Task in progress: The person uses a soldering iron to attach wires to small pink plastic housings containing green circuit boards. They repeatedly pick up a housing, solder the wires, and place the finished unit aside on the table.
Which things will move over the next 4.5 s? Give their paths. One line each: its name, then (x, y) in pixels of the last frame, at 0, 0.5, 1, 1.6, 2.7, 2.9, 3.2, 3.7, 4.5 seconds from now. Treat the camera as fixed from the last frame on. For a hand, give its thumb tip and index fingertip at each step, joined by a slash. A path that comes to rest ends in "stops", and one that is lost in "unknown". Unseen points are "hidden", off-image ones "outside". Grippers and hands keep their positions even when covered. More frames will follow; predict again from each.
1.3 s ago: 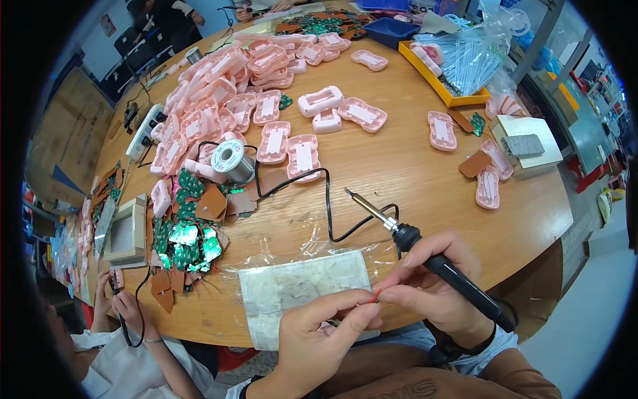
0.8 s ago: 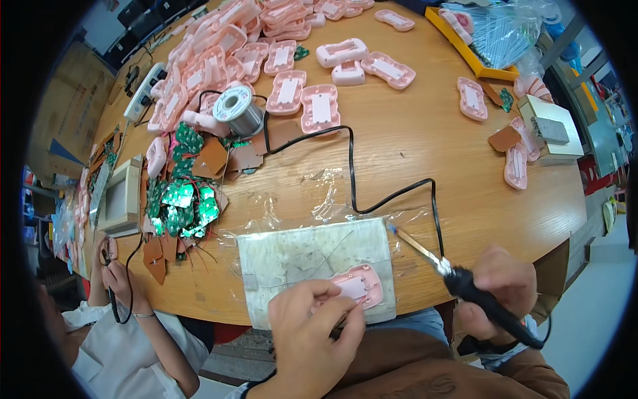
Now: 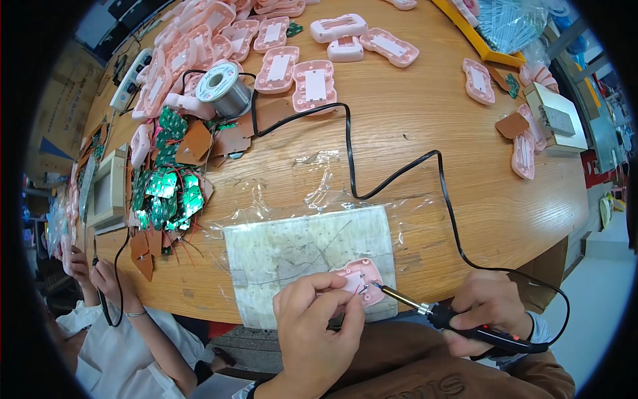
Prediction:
black soldering iron: (454, 319) (455, 319) (458, 315) (466, 303) (469, 324) (475, 317) (489, 291) (476, 269) (538, 195)
pink plastic housing: (356, 283) (356, 283) (357, 283) (370, 297) (374, 296) (374, 296) (374, 297) (373, 297) (478, 142)
green and brown circuit board with wires: (336, 322) (335, 322) (335, 321) hidden hidden hidden hidden hidden (428, 156)
left hand: (352, 301)/(351, 299) (353, 301)/(349, 297) (348, 300)/(345, 298) (348, 299)/(347, 293) (369, 301)/(367, 297) (369, 301)/(367, 296) (369, 300)/(366, 294) (367, 296)/(364, 291) (283, 296)/(279, 286)
right hand: (439, 334)/(453, 323) (443, 333)/(460, 321) (443, 329)/(463, 316) (450, 316)/(471, 302) (453, 335)/(464, 332) (460, 333)/(476, 322) (478, 309)/(501, 291) (444, 332)/(449, 283) (476, 198)/(520, 186)

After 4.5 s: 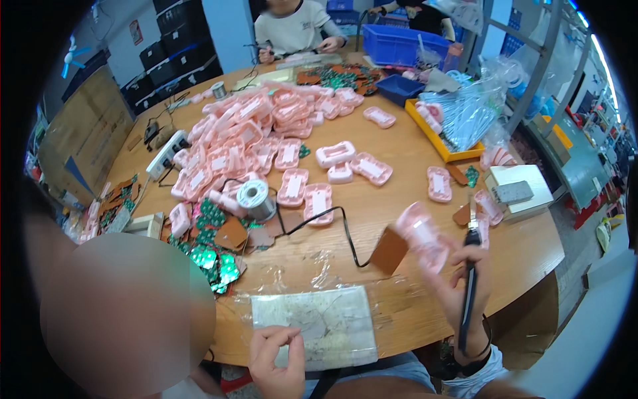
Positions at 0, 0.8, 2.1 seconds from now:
black soldering iron: (471, 261) (450, 251) (432, 256)
pink plastic housing: (423, 236) hidden (434, 206)
green and brown circuit board with wires: (389, 250) (428, 213) (428, 213)
left hand: (295, 338)/(294, 330) (293, 321)/(285, 312) (266, 302)/(261, 287)
right hand: (423, 272)/(454, 259) (431, 259)/(437, 254) (408, 261)/(417, 258)

